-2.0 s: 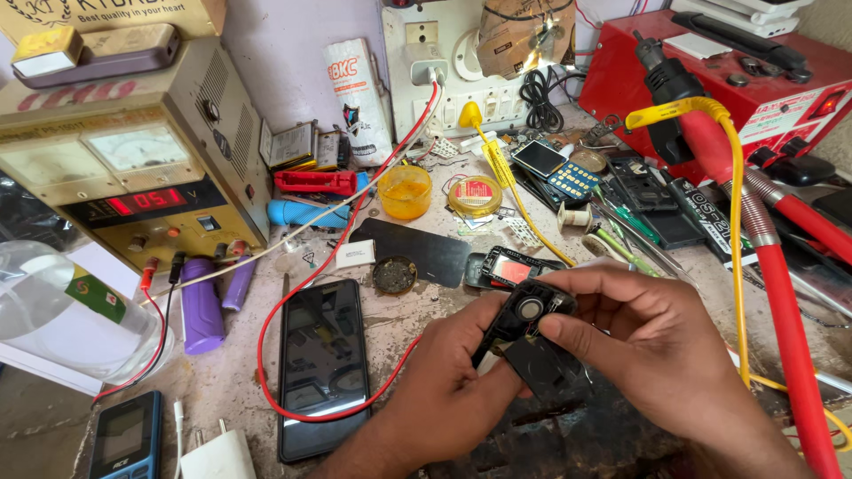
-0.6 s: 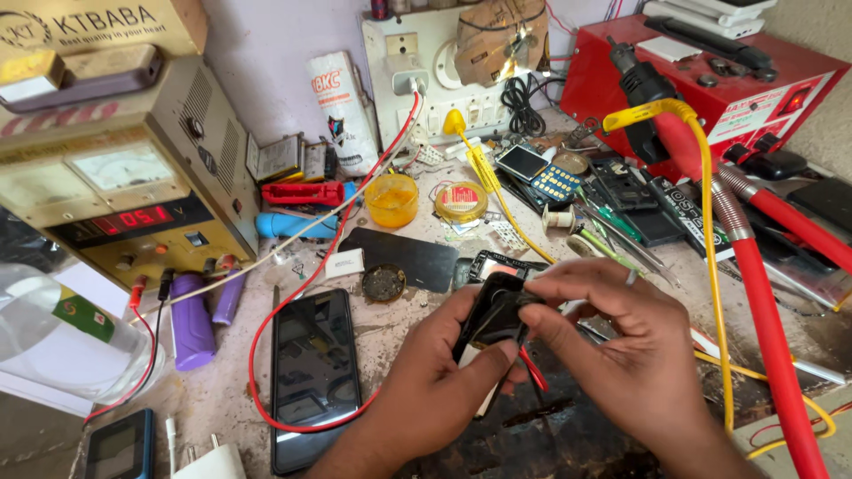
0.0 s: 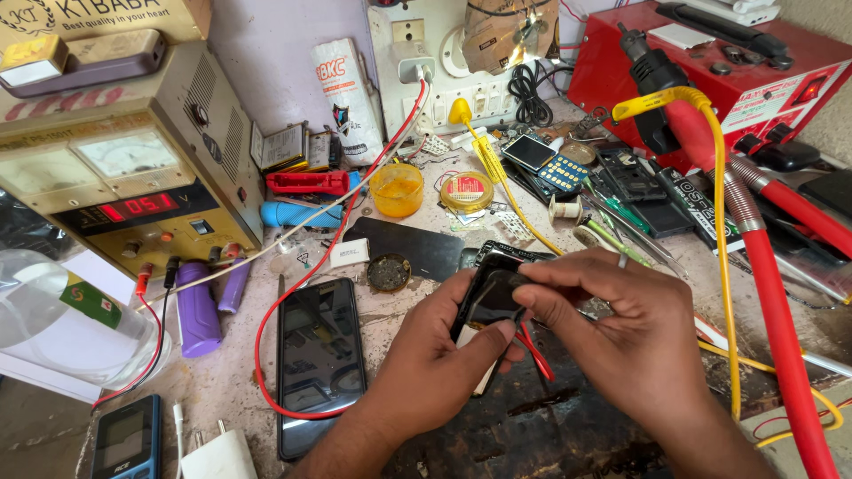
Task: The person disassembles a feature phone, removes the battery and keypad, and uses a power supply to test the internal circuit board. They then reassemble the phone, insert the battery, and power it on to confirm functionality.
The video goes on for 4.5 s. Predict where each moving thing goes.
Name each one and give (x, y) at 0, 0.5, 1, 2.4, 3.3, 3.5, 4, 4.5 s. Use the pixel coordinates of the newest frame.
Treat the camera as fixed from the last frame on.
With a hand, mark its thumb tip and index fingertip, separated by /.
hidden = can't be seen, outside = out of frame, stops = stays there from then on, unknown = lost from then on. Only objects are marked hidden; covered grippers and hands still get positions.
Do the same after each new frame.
opened black feature phone with green circuit board: (486, 317) (492, 325) (499, 321) (461, 312) (453, 303) (454, 298) (458, 293) (450, 288)
left hand: (505, 331)/(511, 296) (507, 319)/(520, 304) (501, 309)/(518, 295) (446, 271)/(440, 269) (429, 258)/(432, 250) (444, 270)/(447, 252) (444, 265)/(442, 252) (427, 253)/(449, 262)
right hand: (529, 298)/(531, 270) (525, 282)/(538, 262) (530, 300)/(517, 266) (470, 276)/(461, 274) (460, 256)/(449, 257) (463, 249)/(448, 247) (463, 260)/(453, 242) (477, 360)/(457, 313)

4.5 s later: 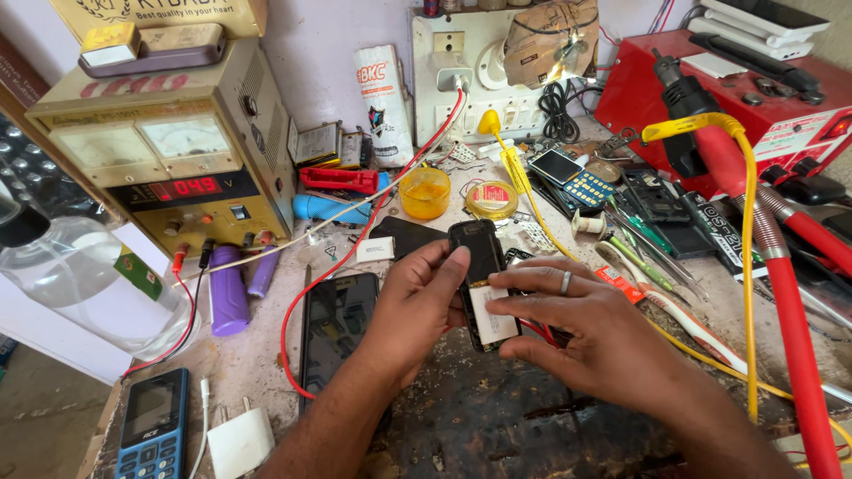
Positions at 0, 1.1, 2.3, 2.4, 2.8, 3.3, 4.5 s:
opened black feature phone with green circuit board: (485, 285) (507, 308) (485, 280) (464, 260) (428, 245) (446, 243) (457, 245)
small white circuit board: (531, 236) (531, 236) (531, 236) (531, 236) (531, 236) hidden (578, 294)
black phone front housing with grey keypad: (560, 276) (560, 276) (560, 276) (560, 276) (560, 276) (559, 260) (585, 260)
left hand: (464, 249)/(483, 260) (502, 285)/(518, 275) (485, 293)/(487, 245) (464, 269)/(457, 228) (432, 252)/(416, 220) (449, 269)/(434, 219) (465, 264)/(462, 234)
right hand: (506, 355)/(490, 309) (523, 263)/(523, 248) (639, 183)/(660, 194) (641, 226)/(648, 219) (573, 246)/(576, 235) (561, 213)/(559, 198) (588, 297)/(601, 298)

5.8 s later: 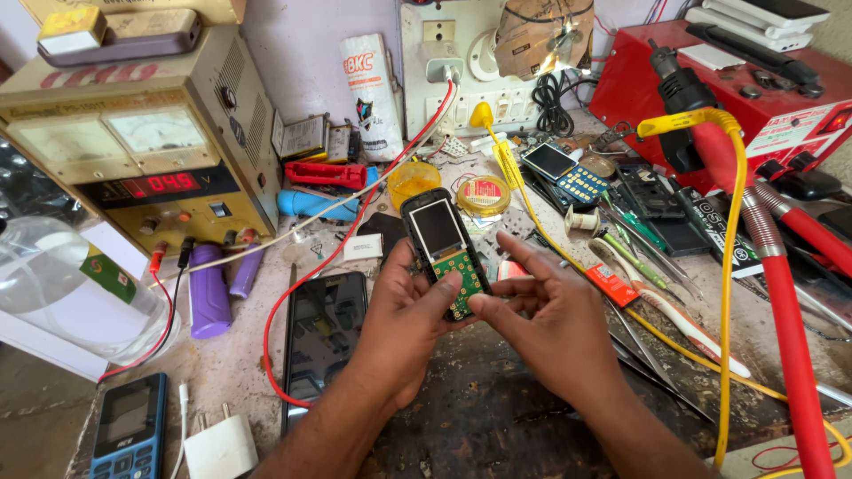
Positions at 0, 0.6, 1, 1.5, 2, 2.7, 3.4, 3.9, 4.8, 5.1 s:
opened black feature phone with green circuit board: (446, 257) (434, 249) (423, 246) (425, 250) (431, 254) (463, 261) (486, 295) (478, 366) (468, 365) (465, 365)
long dark metal tweezers: (655, 381) (655, 381) (655, 381) (631, 368) (622, 391) (622, 391) hidden hidden hidden hidden
left hand: (459, 274)/(450, 242) (448, 265)/(438, 235) (442, 262)/(436, 236) (443, 269)/(441, 237) (443, 270)/(448, 236) (440, 260)/(477, 252) (528, 339)/(497, 257) (501, 325)/(508, 302) (496, 326)/(503, 300) (493, 324)/(505, 299)
right hand: (478, 310)/(505, 242) (491, 386)/(487, 365) (548, 387)/(559, 371) (626, 350)/(615, 331) (613, 353)/(587, 316) (615, 354)/(613, 329) (574, 295)/(577, 297) (538, 309)/(537, 303) (531, 316)/(533, 296) (520, 317)/(517, 299)

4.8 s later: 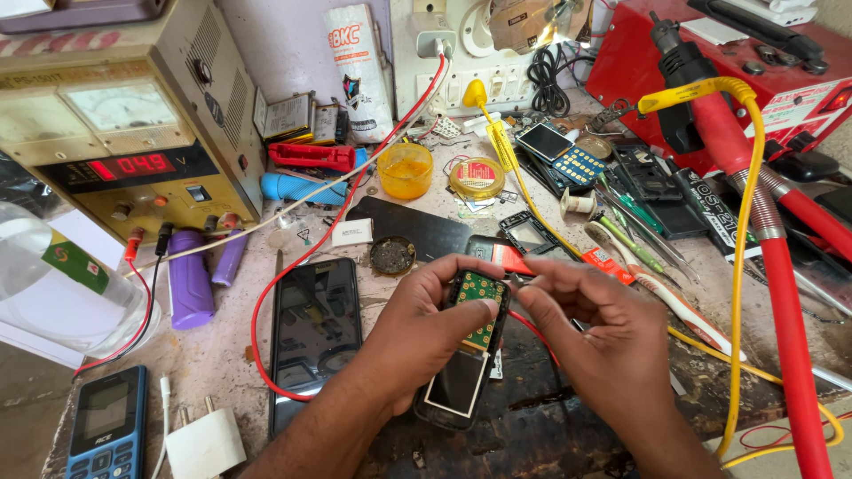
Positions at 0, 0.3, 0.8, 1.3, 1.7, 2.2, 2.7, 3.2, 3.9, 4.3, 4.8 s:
right hand: (529, 297)/(531, 275) (518, 298)/(514, 279) (514, 298)/(512, 273) (509, 304)/(511, 285) (512, 298)/(511, 284) (509, 299)/(508, 280) (509, 298)/(506, 280) (508, 299)/(507, 281) (510, 304)/(507, 284) stops

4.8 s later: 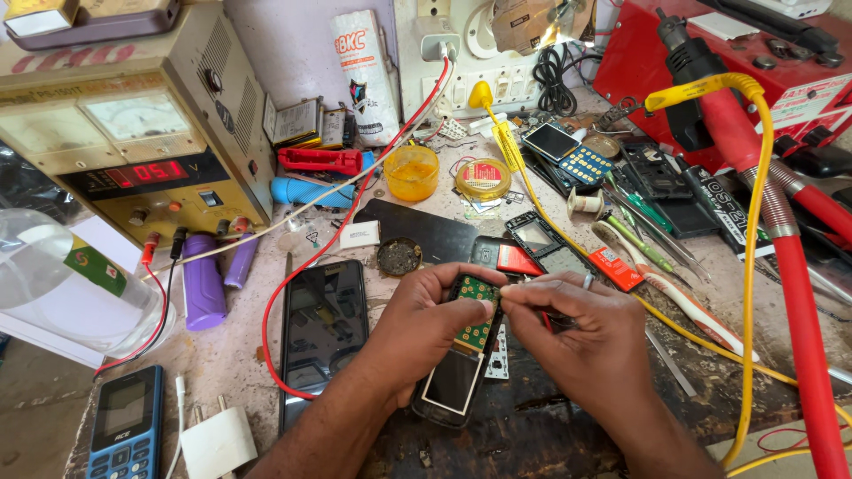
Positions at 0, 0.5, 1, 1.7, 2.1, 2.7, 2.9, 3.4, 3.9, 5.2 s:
opened black feature phone with green circuit board: (462, 349) (463, 348) (463, 348) (465, 347) (466, 346) (462, 347) (461, 348) (460, 347) (463, 348) (419, 312)
left hand: (489, 307)/(503, 285) (492, 307)/(506, 285) (493, 308)/(508, 283) (493, 309)/(507, 283) (494, 308)/(506, 284) (495, 309)/(507, 285) (494, 309)/(508, 285) (494, 309)/(505, 285) (493, 310)/(506, 284) (404, 224)/(461, 237)
right hand: (514, 306)/(510, 287) (515, 307)/(514, 287) (518, 306)/(514, 286) (517, 302)/(514, 283) (517, 298)/(513, 281) (514, 304)/(512, 286) (513, 302)/(511, 283) (513, 302)/(512, 285) (514, 304)/(513, 285) (531, 334)/(509, 314)

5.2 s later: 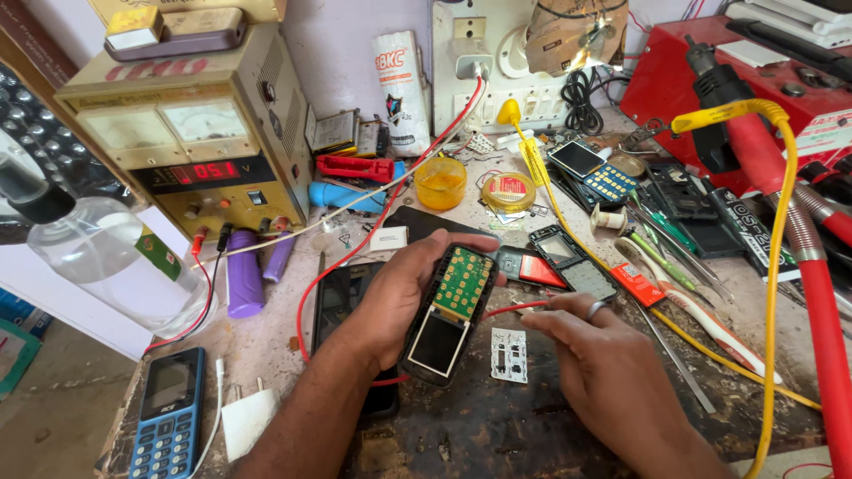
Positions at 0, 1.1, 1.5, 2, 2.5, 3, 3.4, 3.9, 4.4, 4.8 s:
opened black feature phone with green circuit board: (449, 313) hidden hidden hidden hidden hidden hidden hidden hidden (427, 320)
small white circuit board: (509, 355) (568, 294) (516, 299) (521, 315) (512, 322) (508, 324) (504, 320) (501, 320) (504, 321) (503, 361)
left hand: (439, 228)/(491, 245) (486, 257)/(497, 299) (515, 291)/(534, 290) (515, 302)/(535, 290) (512, 299)/(528, 313) (510, 300)/(527, 311) (508, 294)/(526, 303) (505, 292)/(525, 298) (505, 298)/(523, 299) (499, 347)/(505, 340)
right hand: (555, 342)/(534, 321) (577, 321)/(593, 317) (529, 342)/(538, 319) (574, 292)/(564, 268) (533, 301)/(543, 280) (528, 301)/(536, 286) (524, 296)/(532, 281) (521, 292)/(526, 279) (521, 294)/(525, 280) (555, 364)/(556, 353)

